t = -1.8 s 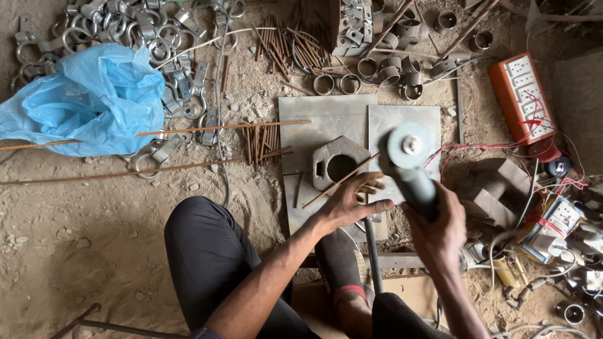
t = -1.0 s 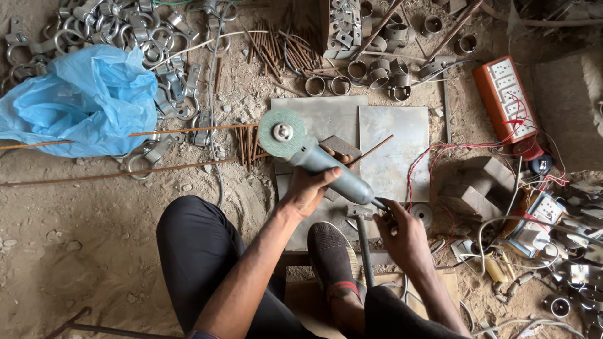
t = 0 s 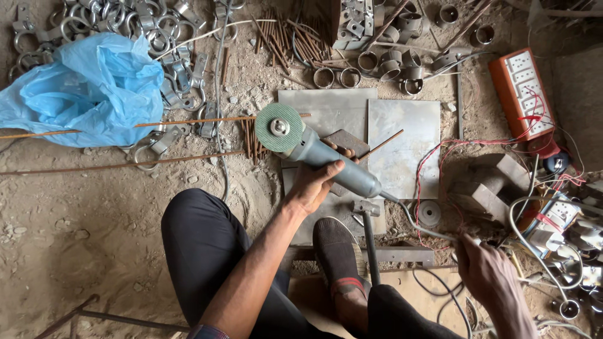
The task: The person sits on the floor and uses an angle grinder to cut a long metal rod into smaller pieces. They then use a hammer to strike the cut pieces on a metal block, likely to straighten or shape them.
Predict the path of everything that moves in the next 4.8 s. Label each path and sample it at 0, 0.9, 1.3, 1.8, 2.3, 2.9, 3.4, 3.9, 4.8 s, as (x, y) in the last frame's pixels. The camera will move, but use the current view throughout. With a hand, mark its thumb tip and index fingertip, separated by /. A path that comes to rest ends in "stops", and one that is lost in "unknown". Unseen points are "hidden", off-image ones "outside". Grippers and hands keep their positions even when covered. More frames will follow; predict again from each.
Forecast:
grey angle grinder with green disc: (318, 153) (341, 173) (346, 176) (354, 181) (353, 180) (360, 188) (362, 190) (358, 185) (392, 173)
grey grinder power cord: (462, 242) (464, 291) (471, 304) (447, 275) (447, 275) (457, 289) (454, 304) (421, 270) (479, 268)
left hand: (340, 168)/(334, 149) (362, 194)/(359, 170) (366, 200)/(365, 176) (372, 206)/(373, 182) (372, 203)/(370, 180) (377, 213)/(378, 188) (379, 216)/(381, 192) (376, 210)/(376, 188) (308, 159)/(299, 156)
right hand: (459, 245)/(464, 251) (453, 306)/(462, 285) (450, 315)/(481, 312) (449, 294)/(456, 265) (433, 291)/(454, 252) (443, 289)/(468, 279) (445, 299)/(464, 280) (393, 267)/(402, 259) (387, 205)/(409, 193)

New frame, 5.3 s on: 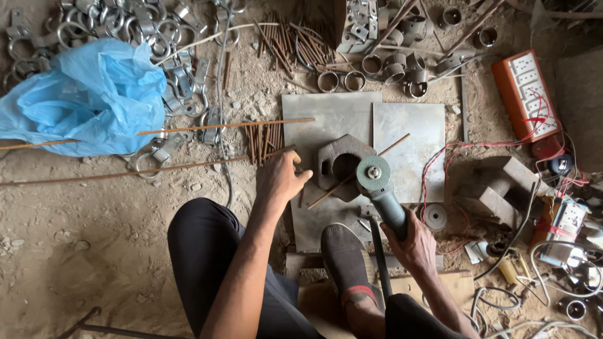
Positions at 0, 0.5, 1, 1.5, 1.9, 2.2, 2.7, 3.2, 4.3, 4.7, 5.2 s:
left hand: (311, 173)/(298, 163) (314, 180)/(302, 165) (319, 181)/(308, 165) (320, 182)/(308, 167) (319, 182)/(307, 166) (320, 183)/(307, 167) (321, 184)/(309, 168) stops
right hand: (383, 226)/(402, 209) (376, 224)/(393, 207) stops

